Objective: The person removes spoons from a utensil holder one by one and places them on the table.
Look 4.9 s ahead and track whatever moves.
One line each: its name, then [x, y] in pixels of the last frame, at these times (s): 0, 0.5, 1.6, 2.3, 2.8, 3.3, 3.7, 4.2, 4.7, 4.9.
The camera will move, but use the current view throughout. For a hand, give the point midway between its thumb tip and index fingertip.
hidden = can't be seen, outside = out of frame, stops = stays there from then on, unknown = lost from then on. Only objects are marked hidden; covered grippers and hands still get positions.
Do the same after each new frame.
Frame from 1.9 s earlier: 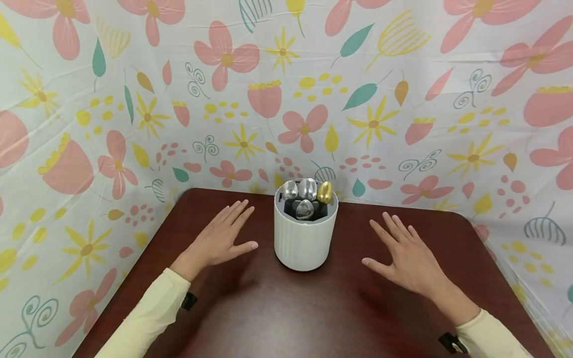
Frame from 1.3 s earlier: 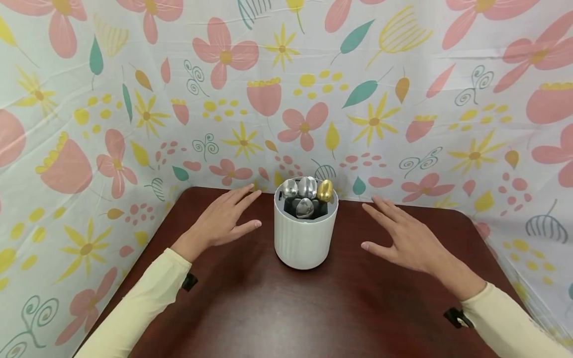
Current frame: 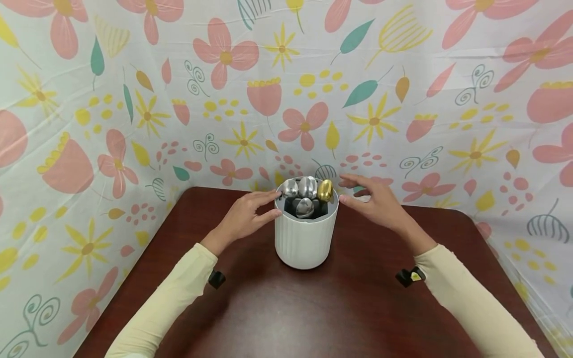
gold spoon with ornate handle: [325, 192] [325, 192] [324, 192] [324, 192] [325, 188] [324, 183] [329, 172] [341, 159] [355, 159] [361, 163]
right hand: [349, 187] [340, 186] [337, 189] [337, 188] [339, 182] [339, 173] [346, 157] [364, 138] [380, 137] [384, 141]

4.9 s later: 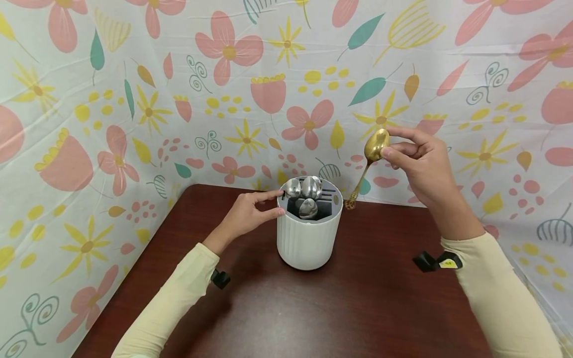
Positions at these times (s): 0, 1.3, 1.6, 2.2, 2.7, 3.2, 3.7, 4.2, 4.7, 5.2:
gold spoon with ornate handle: [368, 164] [367, 216] [361, 225] [357, 237] [356, 242] [355, 244] [355, 244] [354, 245] stops
right hand: [393, 142] [384, 194] [377, 203] [369, 216] [368, 222] [366, 224] [367, 224] [365, 226] stops

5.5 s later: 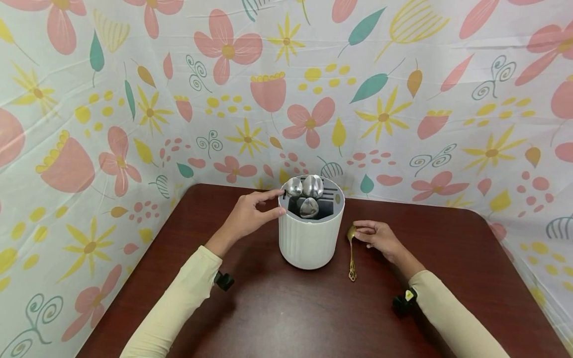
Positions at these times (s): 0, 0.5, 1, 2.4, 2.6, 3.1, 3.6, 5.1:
right hand: [363, 228] [364, 229] [368, 232] [366, 204] [361, 200] [342, 197] [329, 202] [322, 211]

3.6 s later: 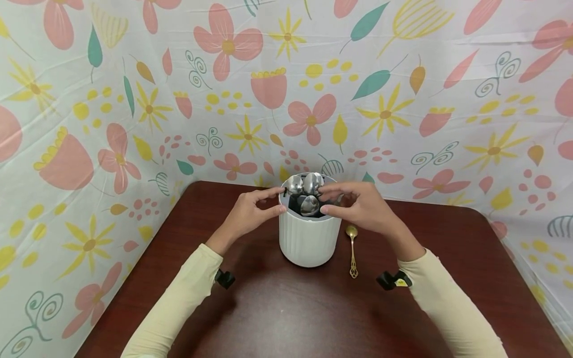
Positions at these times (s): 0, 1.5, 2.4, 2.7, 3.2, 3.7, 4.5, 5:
steel spoon with white handle: [309, 206] [308, 205] [312, 195] [312, 190] [312, 187] [314, 177] [340, 162] [362, 174]
right hand: [330, 200] [323, 209] [328, 199] [330, 192] [332, 182] [334, 165] [362, 140] [384, 151]

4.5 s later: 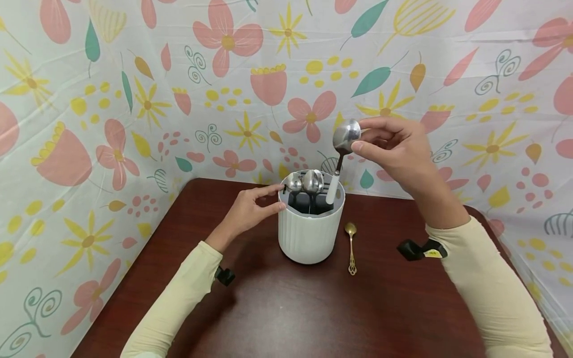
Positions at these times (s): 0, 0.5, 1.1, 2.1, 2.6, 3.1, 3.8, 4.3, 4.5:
steel spoon with white handle: [340, 159] [362, 171] [374, 189] [374, 226] [372, 237] [373, 240] [369, 244] stops
right hand: [363, 137] [384, 148] [395, 165] [392, 200] [390, 212] [389, 216] [386, 219] [383, 220] [381, 221]

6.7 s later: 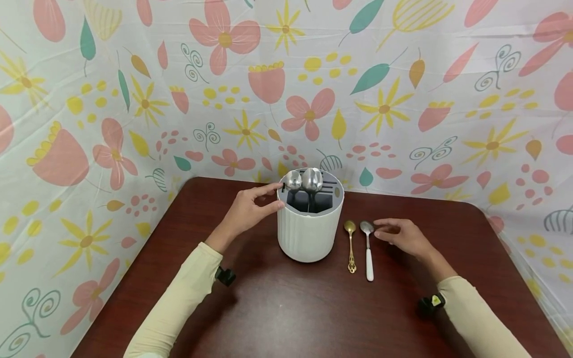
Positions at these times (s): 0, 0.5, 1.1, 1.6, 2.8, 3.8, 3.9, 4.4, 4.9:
right hand: [384, 229] [384, 222] [385, 198] [373, 182] [339, 179] [327, 177] [327, 177] [330, 178] [334, 177]

